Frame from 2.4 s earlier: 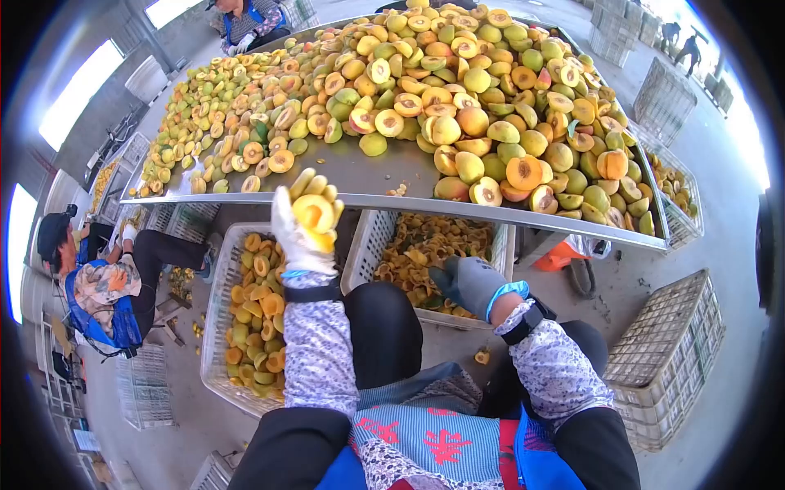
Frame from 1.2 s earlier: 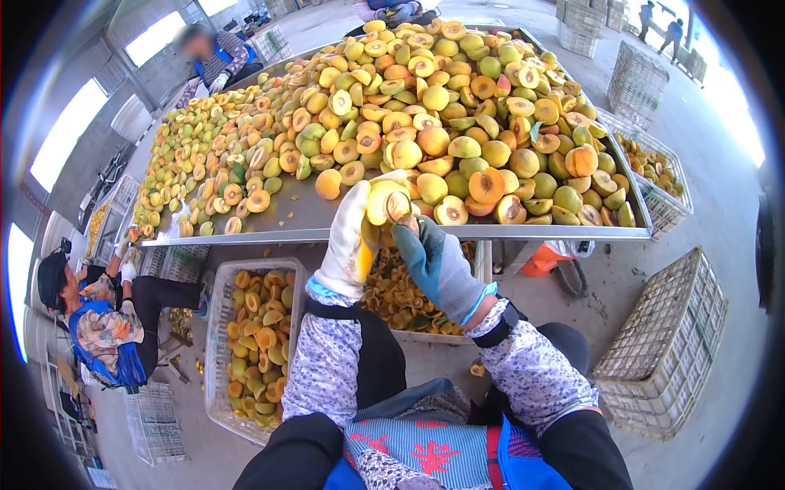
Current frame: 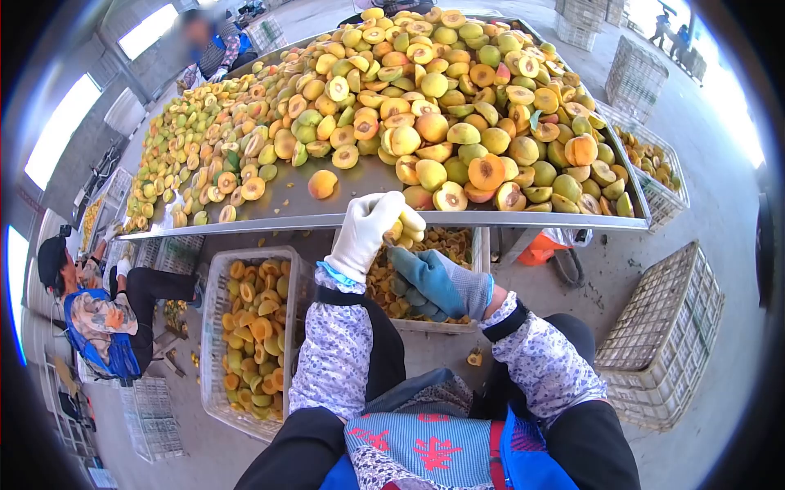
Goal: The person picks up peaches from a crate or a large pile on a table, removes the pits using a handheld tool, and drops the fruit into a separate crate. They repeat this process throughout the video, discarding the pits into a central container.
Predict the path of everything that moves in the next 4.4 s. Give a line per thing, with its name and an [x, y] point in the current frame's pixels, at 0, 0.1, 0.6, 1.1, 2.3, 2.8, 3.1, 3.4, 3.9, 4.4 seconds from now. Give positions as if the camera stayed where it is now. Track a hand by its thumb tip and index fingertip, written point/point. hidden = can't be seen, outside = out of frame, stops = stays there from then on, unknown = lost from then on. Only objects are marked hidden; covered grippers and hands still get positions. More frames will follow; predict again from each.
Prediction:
metal pitting tool: [389, 243] [390, 245] [410, 260] [395, 260] [391, 223] [390, 232] [385, 237] [387, 233] [395, 234] [392, 250]
pale yellow peach half: [394, 227] [395, 228] [335, 214] hidden hidden hidden hidden hidden hidden hidden
orange peach half: [323, 184] [323, 184] [323, 184] [324, 178] [384, 212] [386, 221] [386, 226] [388, 224] [397, 223] [395, 240]
left hand: [399, 192]/[415, 222] [402, 197]/[415, 227] [308, 183]/[334, 185] [339, 186]/[320, 169] [350, 183]/[384, 181] [355, 187]/[388, 195] [369, 184]/[400, 203] [369, 182]/[401, 200] [378, 184]/[408, 182] [404, 200]/[431, 217]
right hand: [393, 247]/[400, 290] [395, 249]/[405, 291] [409, 273]/[424, 279] [394, 271]/[406, 267] [385, 244]/[384, 244] [386, 249]/[382, 256] [390, 246]/[387, 278] [393, 239]/[395, 289] [398, 242]/[401, 287] [397, 253]/[413, 299]

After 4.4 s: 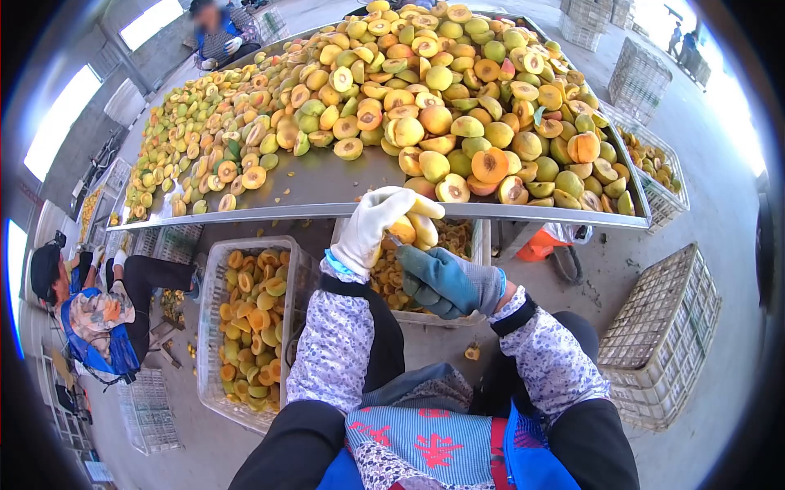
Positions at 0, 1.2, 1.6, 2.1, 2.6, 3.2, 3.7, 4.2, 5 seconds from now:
metal pitting tool: [395, 240] [379, 229] [393, 232] [385, 234] [423, 245] [432, 232] [428, 182] [409, 195] [407, 210]
orange peach half: [401, 229] [376, 218] [385, 223] [388, 218] [285, 217] hidden hidden hidden hidden
golden peach half: hidden hidden hidden hidden hidden hidden [406, 177] [400, 187] [403, 200]
left hand: [409, 190]/[435, 208] [349, 177]/[384, 165] [360, 178]/[397, 169] [377, 172]/[411, 165] [264, 183]/[284, 175] [412, 153]/[396, 149] [398, 177]/[390, 149] [366, 163]/[392, 153] [365, 168]/[395, 163]
right hand: [401, 243]/[415, 290] [385, 247]/[382, 273] [391, 250]/[396, 265] [394, 245]/[402, 292] [426, 259]/[440, 266] [430, 240]/[442, 245] [427, 201]/[431, 206] [403, 214]/[410, 220] [400, 227]/[392, 229]

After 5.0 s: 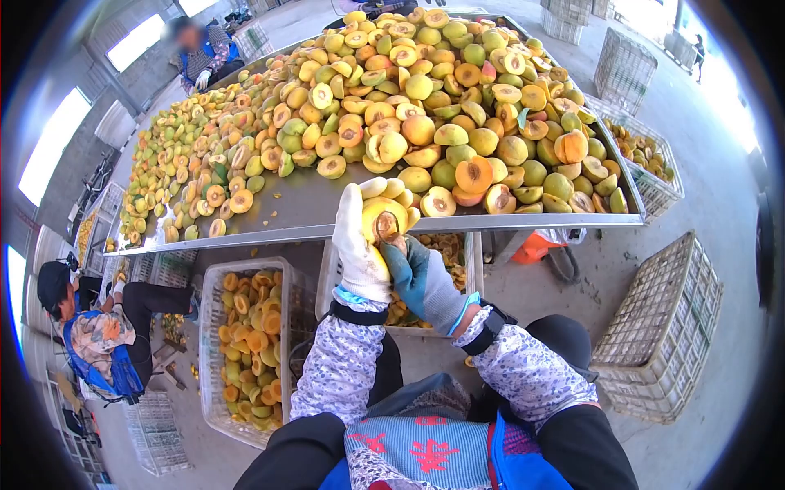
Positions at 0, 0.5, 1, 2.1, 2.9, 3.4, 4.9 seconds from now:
metal pitting tool: [390, 229] [389, 232] [380, 241] [415, 265] [403, 215] [394, 231] hidden
yellow-green peach half: hidden hidden hidden [408, 186] [388, 209] [391, 222] hidden
left hand: [343, 191]/[374, 183] [348, 194]/[379, 188] [360, 185]/[394, 201] [408, 197]/[404, 190] [354, 180]/[394, 171] [359, 185]/[399, 182] [274, 295]/[262, 291]
right hand: [384, 247]/[377, 249] [383, 254]/[380, 257] [387, 248]/[395, 299] [409, 277]/[425, 280] [402, 235]/[403, 242] [391, 250]/[390, 255] [398, 304]/[416, 300]

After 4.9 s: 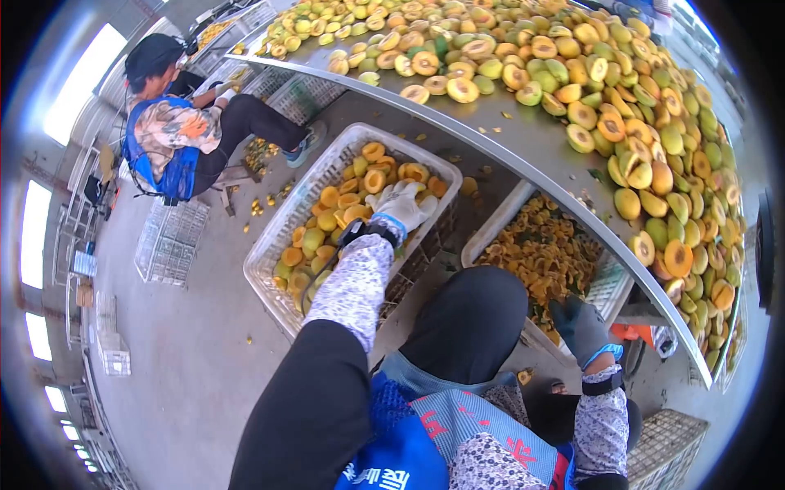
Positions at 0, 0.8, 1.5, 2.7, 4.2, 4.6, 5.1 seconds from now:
metal pitting tool: hidden hidden hidden [400, 488] hidden [653, 295] hidden
yellow peach half: hidden [493, 175] hidden [460, 181] hidden hidden hidden
yellow-orange peach half: hidden hidden hidden hidden hidden [697, 216] [700, 276]
left hand: [432, 202]/[416, 187] [491, 184]/[496, 180] [528, 184]/[516, 176] [472, 194]/[458, 167] [689, 270]/[696, 254] [699, 229]/[711, 192] [690, 304]/[716, 258]
right hand: [554, 306]/[565, 311] [551, 295]/[561, 301] [571, 303]/[576, 298] [532, 430]/[548, 399] [614, 319]/[614, 317] [649, 306]/[646, 302] [711, 288]/[694, 276]

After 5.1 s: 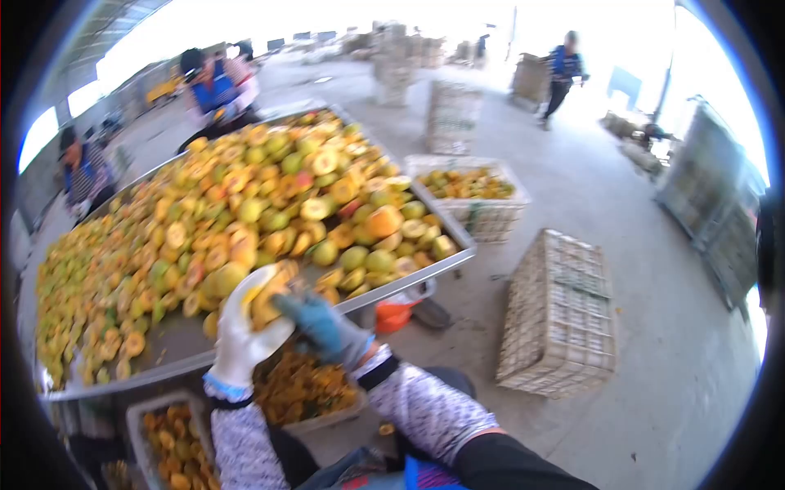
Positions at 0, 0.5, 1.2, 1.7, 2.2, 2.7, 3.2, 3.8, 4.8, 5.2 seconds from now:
metal pitting tool: hidden hidden [288, 269] [258, 312] [264, 334] [264, 349] [279, 379] [291, 377] [250, 314] [248, 334]
yellow-orange peach half: [269, 303] [273, 304] [228, 297] [246, 305] [254, 315] [261, 340] [224, 336] [147, 420] hidden hidden
left hand: [288, 321]/[268, 274] [292, 311]/[279, 278] [201, 285]/[228, 274] [220, 291]/[240, 272] [214, 295]/[228, 287] [234, 296]/[268, 307] [201, 313]/[215, 294] [155, 413]/[146, 408] [242, 311]/[219, 292] [210, 307]/[238, 296]
right hand: [277, 298]/[271, 305] [288, 283]/[263, 297] [281, 285]/[286, 266] [262, 330]/[269, 324] [255, 341]/[259, 358] [270, 355]/[282, 391] [289, 394]/[300, 389] [292, 385]/[303, 376] [251, 333]/[256, 331] [246, 347]/[254, 347]

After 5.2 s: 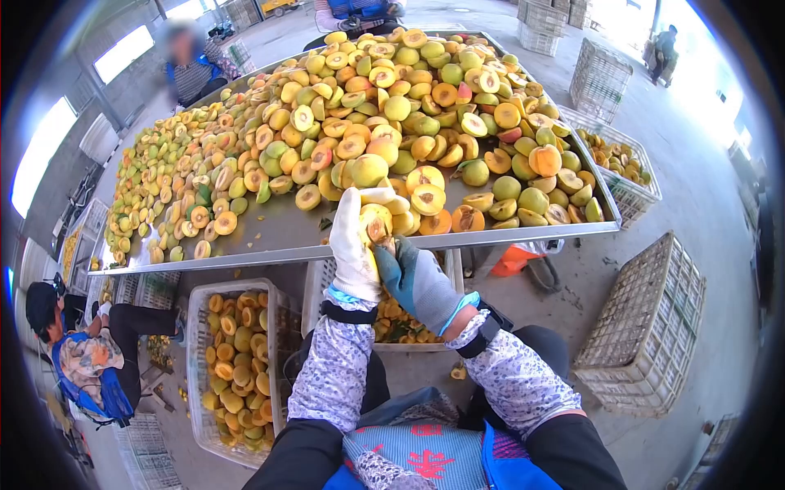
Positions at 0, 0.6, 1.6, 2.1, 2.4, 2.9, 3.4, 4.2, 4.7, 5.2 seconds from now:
metal pitting tool: [380, 236] [369, 252] [417, 254] [412, 253] [415, 248] [416, 247] [432, 255] [460, 269] hidden hidden
pale yellow peach half: [374, 224] [368, 240] hidden hidden hidden hidden hidden hidden hidden hidden
yellow-green peach half: hidden hidden hidden [391, 226] [400, 228] [409, 234] [402, 247] [443, 237] [560, 334] [568, 315]
left hand: [344, 196]/[381, 191] [343, 191]/[390, 207] [366, 209]/[338, 197] [362, 203]/[400, 193] [405, 225]/[400, 190] [374, 210]/[414, 201] [380, 215]/[401, 213] [451, 231]/[460, 196] [590, 309]/[591, 270] [597, 278]/[609, 264]
right hand: [375, 251]/[380, 252] [376, 261]/[378, 301] [415, 266]/[422, 263] [409, 263]/[414, 263] [412, 262]/[415, 258] [411, 264]/[421, 260] [393, 277]/[385, 276] [458, 290]/[455, 292] [528, 334]/[537, 313] [580, 380]/[583, 362]

